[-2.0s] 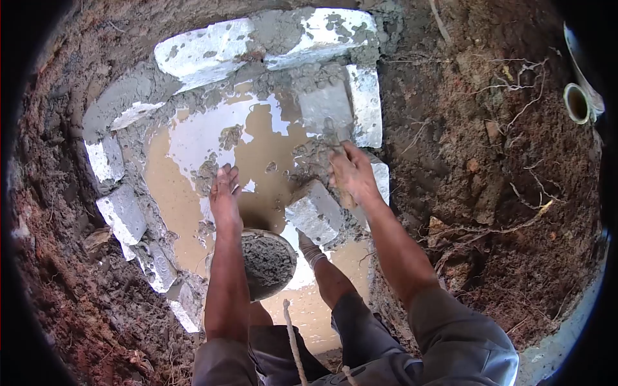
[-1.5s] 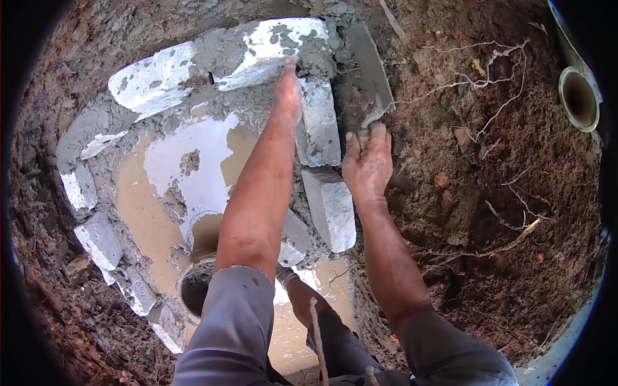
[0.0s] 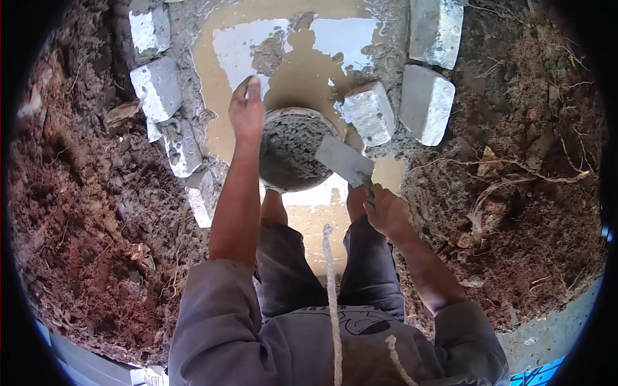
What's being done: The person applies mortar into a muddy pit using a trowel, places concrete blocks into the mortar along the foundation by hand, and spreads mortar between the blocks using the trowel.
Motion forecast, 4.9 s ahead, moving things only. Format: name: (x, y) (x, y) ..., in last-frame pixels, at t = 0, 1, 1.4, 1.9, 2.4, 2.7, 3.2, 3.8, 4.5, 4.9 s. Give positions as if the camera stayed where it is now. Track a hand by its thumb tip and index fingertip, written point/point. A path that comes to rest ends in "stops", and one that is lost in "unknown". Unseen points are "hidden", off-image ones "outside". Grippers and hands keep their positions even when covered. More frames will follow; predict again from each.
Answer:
metal trowel with wooden handle: (350, 166) (302, 166) (297, 168) (465, 147) (483, 125) (473, 110) (478, 112) (465, 111) (464, 83) (462, 82)
left hand: (256, 80)/(253, 80) (237, 133)/(249, 134) (233, 137)/(228, 130) (417, 41)/(413, 54) (425, 43)/(419, 53) (424, 40)/(421, 50) (422, 48)/(419, 58) (416, 47)/(420, 57) (419, 50)/(417, 59) (415, 50)/(412, 62)
right hand: (370, 202)/(375, 192) (294, 180)/(294, 170) (315, 190)/(314, 178) (459, 166)/(456, 171) (469, 158)/(474, 158) (457, 143)/(467, 135) (459, 146)/(468, 139) (467, 163)/(472, 144) (477, 120)/(475, 113) (471, 121)/(472, 112)

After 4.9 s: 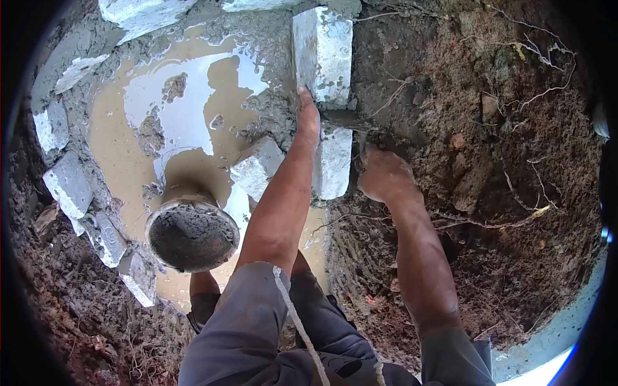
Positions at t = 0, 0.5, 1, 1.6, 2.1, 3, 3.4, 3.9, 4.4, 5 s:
metal trowel with wooden handle: (353, 124) (359, 124) (348, 117) (358, 124) (346, 117) (226, 234) (209, 220) (198, 222) (200, 253) (367, 201)
round mortar bucket with wire handle: (192, 234) (192, 234) (192, 234) (192, 234) (192, 234) (185, 239) (177, 239) (176, 241) (184, 236) (184, 236)
right hand: (370, 173)/(373, 157) (384, 173)/(386, 159) (368, 159)/(370, 154) (387, 171)/(386, 156) (367, 162)/(369, 153) (240, 260)/(247, 254) (215, 240)/(218, 232) (202, 247)/(207, 240) (223, 272)/(226, 264) (367, 228)/(362, 237)

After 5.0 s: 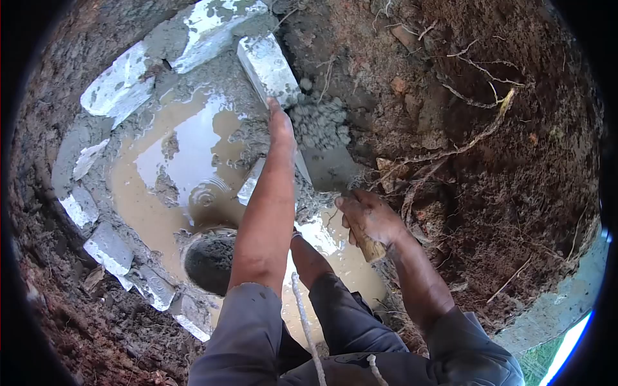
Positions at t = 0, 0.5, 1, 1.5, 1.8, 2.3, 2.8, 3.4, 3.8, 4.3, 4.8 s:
metal trowel with wooden handle: (334, 176) (325, 159) (334, 152) (343, 160) (328, 113) (318, 125) (315, 127) (297, 20) (251, 32) (286, 86) (287, 58)
left hand: (267, 95)/(276, 109) (268, 105)/(271, 110) (263, 97)/(272, 106) (263, 99)/(273, 108) (269, 102)/(262, 97) (291, 93)/(276, 87) (300, 92)/(276, 77) (214, 30)/(230, 31) (203, 36)/(234, 27) (214, 25)/(233, 30) (208, 33)/(228, 33)
right hand: (340, 199)/(346, 211) (322, 190)/(328, 198) (334, 191)/(338, 198) (340, 200)/(351, 199) (322, 151)/(335, 150) (312, 158)/(316, 160) (310, 168)/(312, 163) (282, 71)/(298, 62) (255, 39)/(263, 59) (295, 104)/(300, 122) (293, 81)/(311, 89)

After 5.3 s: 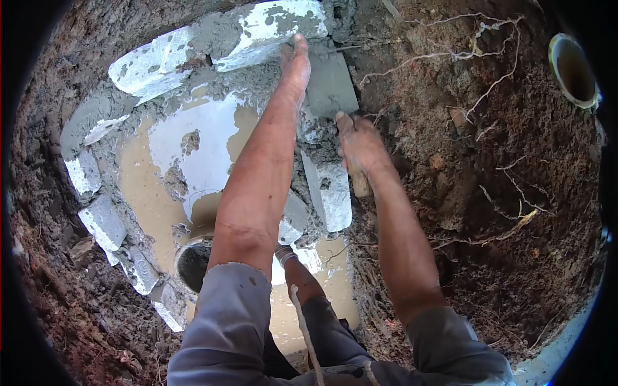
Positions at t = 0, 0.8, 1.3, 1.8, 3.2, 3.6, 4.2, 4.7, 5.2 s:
metal trowel with wooden handle: (334, 98) (236, 276) (229, 249) (220, 277) (237, 272) (230, 265) (220, 298) (165, 312) (148, 300)
round mortar bucket with wire handle: (196, 264) (196, 264) (220, 263) (217, 264) (213, 269) stops
left hand: (296, 33)/(285, 44) (163, 266)/(153, 262) (197, 274)/(201, 268) (195, 273)/(194, 266) (189, 282)/(194, 272) (186, 282)/(191, 273) (166, 305)/(167, 296) (134, 294)/(139, 286) (134, 299)/(135, 290)
right hand: (345, 115)/(344, 129) (271, 301)/(267, 290) (249, 272)/(251, 266) (246, 300)/(246, 292) (236, 280)/(245, 274) (237, 283)/(239, 279) (238, 322)/(244, 321) (184, 330)/(187, 325) (170, 308)/(166, 306)

